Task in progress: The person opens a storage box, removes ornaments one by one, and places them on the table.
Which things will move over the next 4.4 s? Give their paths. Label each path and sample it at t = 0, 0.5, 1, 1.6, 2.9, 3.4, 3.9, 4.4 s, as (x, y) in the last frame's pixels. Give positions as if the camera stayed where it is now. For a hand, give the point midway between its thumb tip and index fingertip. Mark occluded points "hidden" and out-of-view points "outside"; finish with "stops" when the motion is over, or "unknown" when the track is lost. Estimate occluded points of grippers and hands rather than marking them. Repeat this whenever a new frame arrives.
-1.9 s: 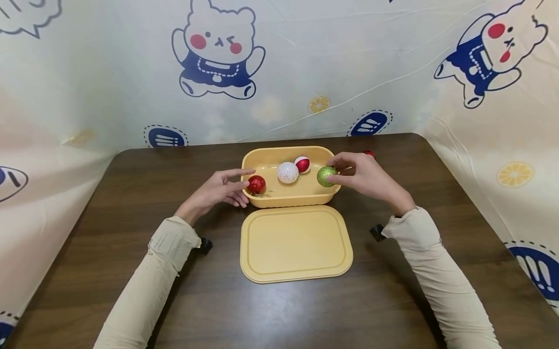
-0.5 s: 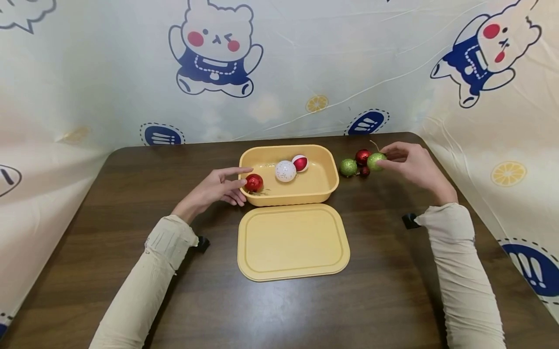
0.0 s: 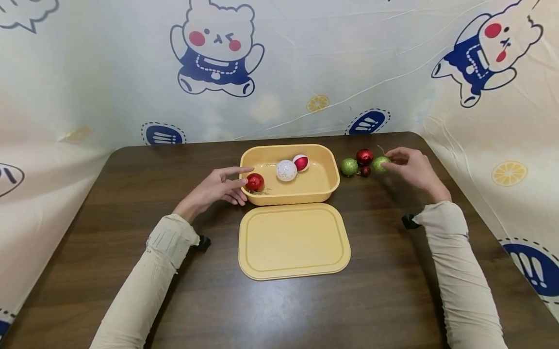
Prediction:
right hand: (376, 161) (372, 163) (374, 162) (371, 156) (319, 160) (290, 164) (278, 173) (278, 177)

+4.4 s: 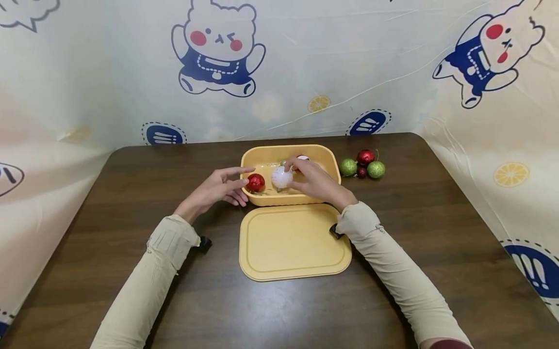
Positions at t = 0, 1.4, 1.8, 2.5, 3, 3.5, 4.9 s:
white ball ornament: (282, 176) (285, 179) (293, 171) (305, 170) (318, 166) (333, 159) (365, 169)
right hand: (279, 178) (277, 176) (285, 168) (297, 168) (311, 163) (326, 157) (356, 165)

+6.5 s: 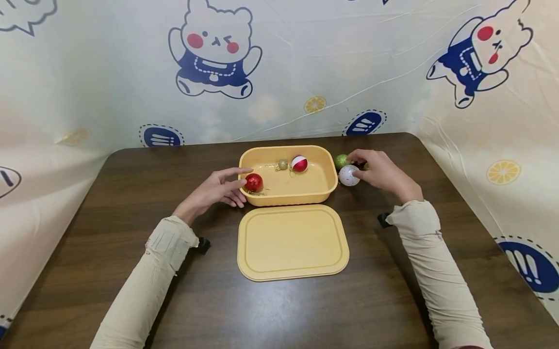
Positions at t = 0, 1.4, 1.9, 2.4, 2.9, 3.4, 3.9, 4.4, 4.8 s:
right hand: (343, 166) (294, 162) (288, 169) (286, 172) (286, 175) (285, 174) (287, 173) (290, 170) (292, 167)

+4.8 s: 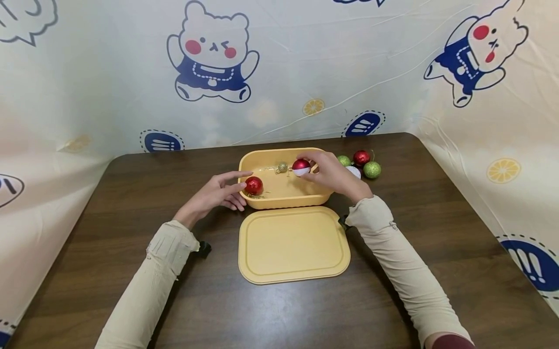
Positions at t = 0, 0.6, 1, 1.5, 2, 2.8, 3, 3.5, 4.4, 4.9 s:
red and white striped ball ornament: (301, 168) (304, 165) (310, 169) (330, 170) (355, 164) (375, 182) (373, 186) (362, 189) stops
right hand: (291, 169) (293, 167) (297, 171) (317, 170) (343, 164) (365, 182) (364, 184) (363, 176) (311, 172) (266, 177)

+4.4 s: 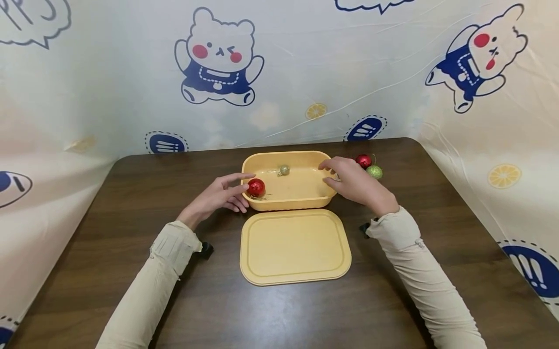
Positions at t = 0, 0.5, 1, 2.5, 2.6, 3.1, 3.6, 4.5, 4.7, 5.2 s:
shiny red ball ornament: (256, 188) (256, 188) (256, 188) (262, 187) (262, 187) (264, 182) (277, 176) (298, 173) (310, 173) (348, 165)
right hand: (314, 175) (270, 179) (247, 182) (252, 183) (252, 183) (256, 177) (268, 171) (291, 169) (302, 169) (340, 163)

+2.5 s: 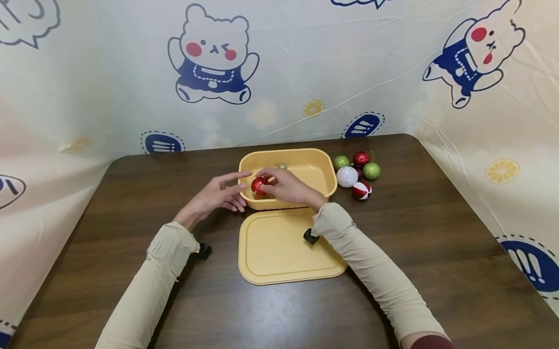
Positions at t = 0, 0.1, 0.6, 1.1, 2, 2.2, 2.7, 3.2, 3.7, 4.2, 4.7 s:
shiny red ball ornament: (259, 186) (260, 186) (262, 181) (274, 175) (296, 172) (308, 171) (346, 163) (370, 168) (375, 177) (368, 183) (368, 183)
right hand: (249, 182) (249, 182) (253, 176) (266, 170) (288, 168) (300, 167) (338, 160) (364, 163) (369, 173) (368, 176) (369, 170)

